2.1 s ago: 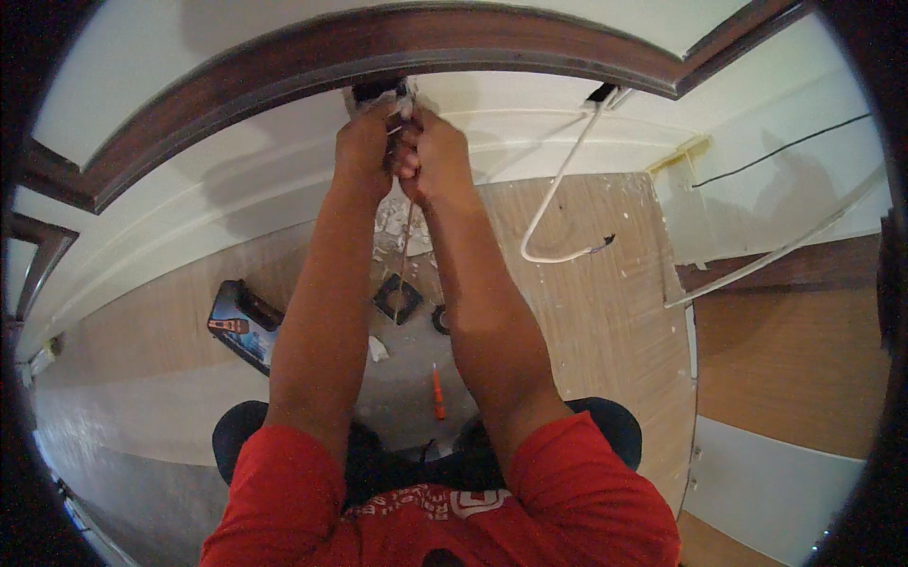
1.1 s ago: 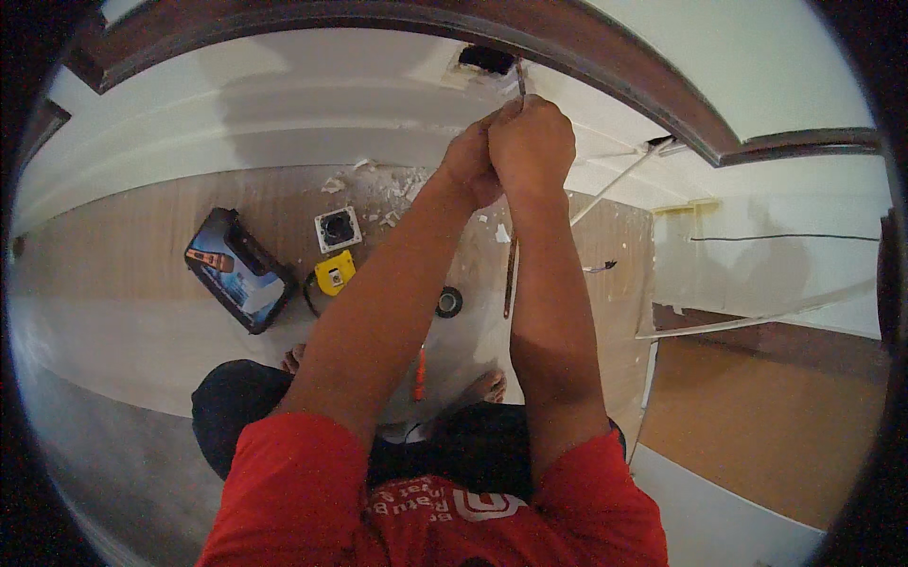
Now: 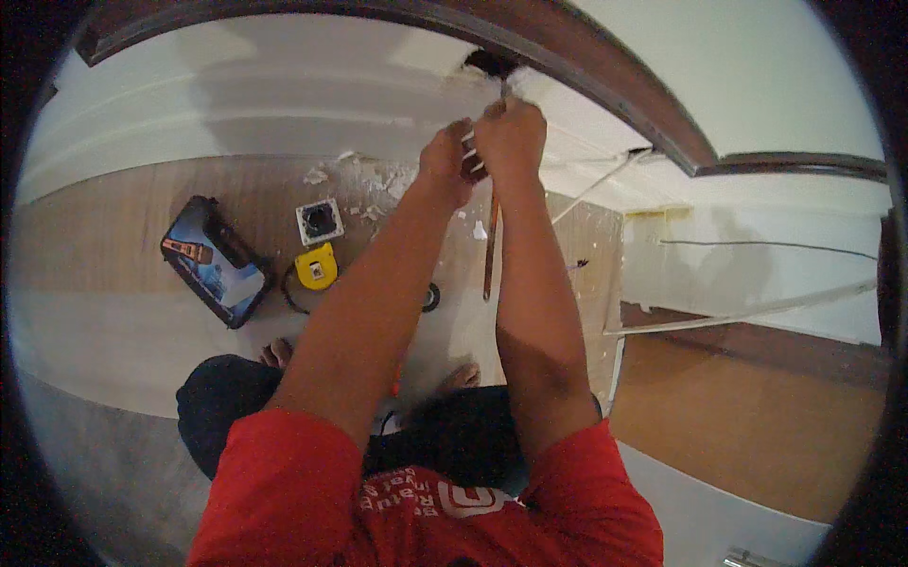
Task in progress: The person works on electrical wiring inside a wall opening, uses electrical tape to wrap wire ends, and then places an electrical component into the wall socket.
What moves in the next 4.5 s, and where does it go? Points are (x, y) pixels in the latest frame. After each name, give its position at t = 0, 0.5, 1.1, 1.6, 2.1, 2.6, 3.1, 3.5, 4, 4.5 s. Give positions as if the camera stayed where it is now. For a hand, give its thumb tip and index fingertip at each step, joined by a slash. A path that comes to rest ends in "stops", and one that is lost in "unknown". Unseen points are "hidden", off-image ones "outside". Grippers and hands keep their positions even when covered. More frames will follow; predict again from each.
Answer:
orange hacksaw blade: (495, 210) (506, 243) (469, 207) (458, 199) (466, 193) (468, 191) (477, 183) (470, 202) (465, 303) (469, 309)
left hand: (467, 129)/(475, 128) (457, 129)/(469, 125) (424, 100)/(452, 110) (449, 102)/(454, 100) (437, 95)/(447, 99) (418, 96)/(428, 99) (420, 93)/(430, 99) (447, 93)/(448, 106) (482, 104)/(477, 86) (468, 156)/(485, 123)
right hand: (498, 112)/(500, 120) (490, 117)/(491, 127) (465, 106)/(452, 119) (455, 103)/(448, 112) (471, 101)/(469, 112) (476, 95)/(473, 106) (488, 99)/(487, 107) (477, 105)/(470, 117) (474, 308)/(477, 306) (473, 310)/(476, 300)

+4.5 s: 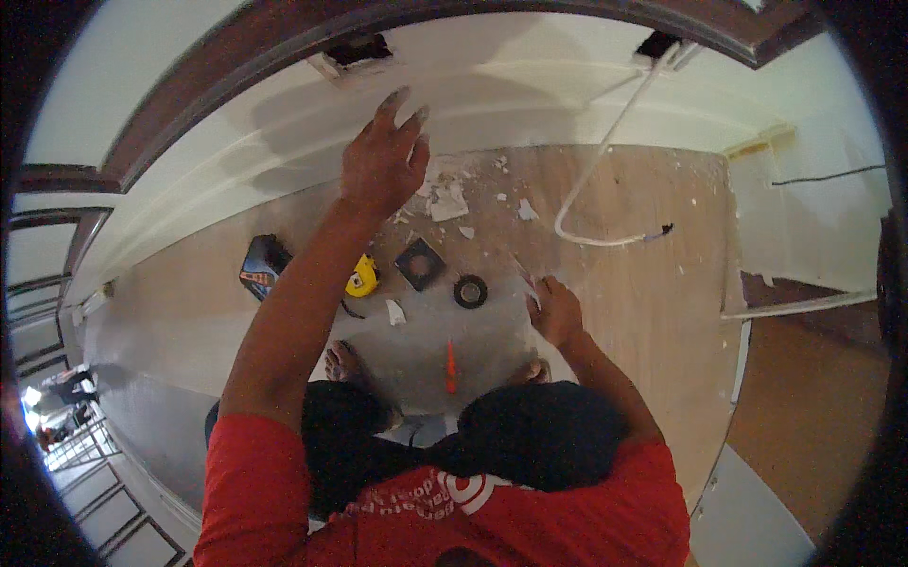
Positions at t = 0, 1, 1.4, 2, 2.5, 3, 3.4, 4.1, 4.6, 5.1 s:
orange hacksaw blade: (542, 293) (566, 325) stops
black socket with white frame: (351, 237) (351, 237) (351, 237) (351, 237) (351, 237) (351, 237) (351, 237) (351, 237) (351, 237) (375, 229)
left hand: (417, 137)/(412, 97) (374, 147)/(367, 92) (391, 126)/(390, 96) (374, 156)/(368, 141) (384, 162)/(371, 129) (422, 168)/(431, 138) (423, 153)/(437, 125) (395, 152)/(385, 133) (357, 236)/(365, 220) (374, 265)/(364, 224)
right hand: (530, 297)/(536, 285) (526, 301)/(531, 288) (528, 318)/(531, 327) (492, 260)/(498, 254) (538, 309)/(548, 299) (541, 307)/(543, 302) (540, 307)/(543, 301) (515, 300)/(520, 293) (465, 283)/(477, 264) (420, 196)/(426, 179)

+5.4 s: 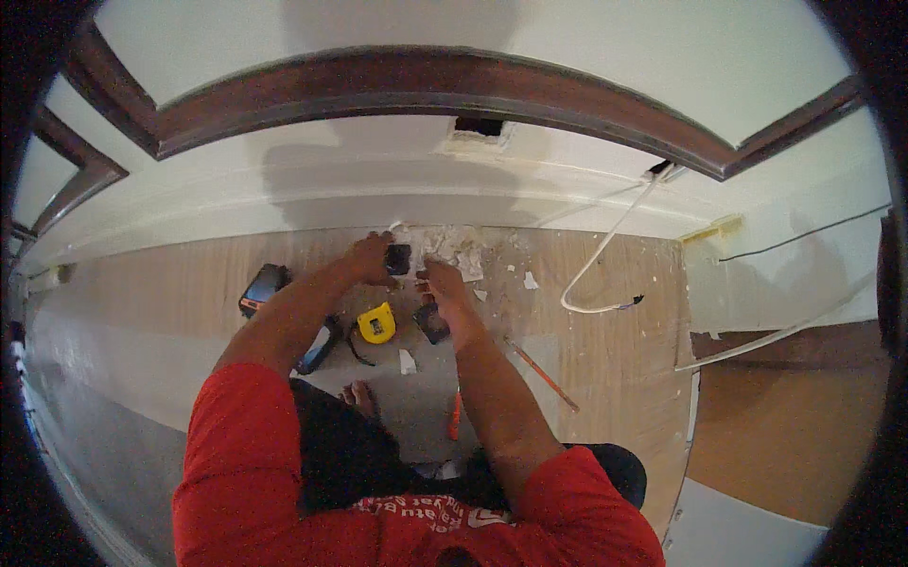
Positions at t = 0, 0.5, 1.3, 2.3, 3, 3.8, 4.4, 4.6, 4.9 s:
black socket with white frame: (399, 259) (508, 220) (520, 183) (487, 128) (484, 129) (475, 124) (481, 120) (475, 126) hidden
left hand: (406, 285)/(399, 234) (473, 229)/(464, 193) (483, 188)/(476, 206) (456, 137)/(448, 137) (453, 139)/(440, 147) (457, 160)/(451, 148) (455, 148)/(445, 160) (456, 153)/(444, 159) (465, 142)/(465, 151)
right hand: (435, 253)/(432, 257) (515, 220)/(485, 216) (540, 191)/(516, 179) (505, 143)/(523, 132) (500, 146)/(519, 143) (492, 143)/(510, 144) (500, 148)/(499, 150) (499, 148)/(497, 150) (509, 145)/(509, 146)

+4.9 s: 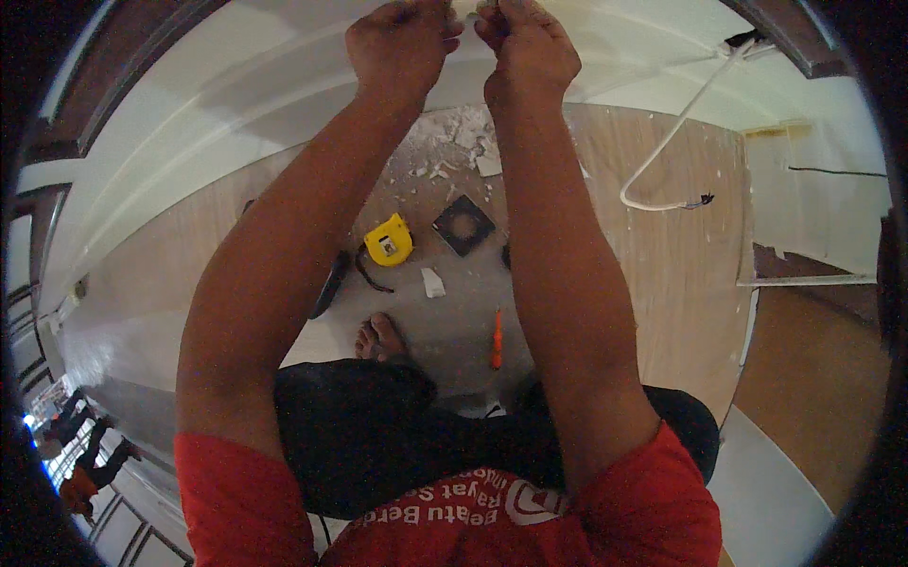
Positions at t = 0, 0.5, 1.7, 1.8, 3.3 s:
black socket with white frame: hidden hidden outside outside (430, 132)
left hand: outside/(455, 11) (476, 34)/(475, 2) (480, 41)/(479, 10) (477, 57)/(474, 23) (426, 129)/(419, 141)
right hand: outside outside outside outside (530, 122)/(544, 121)

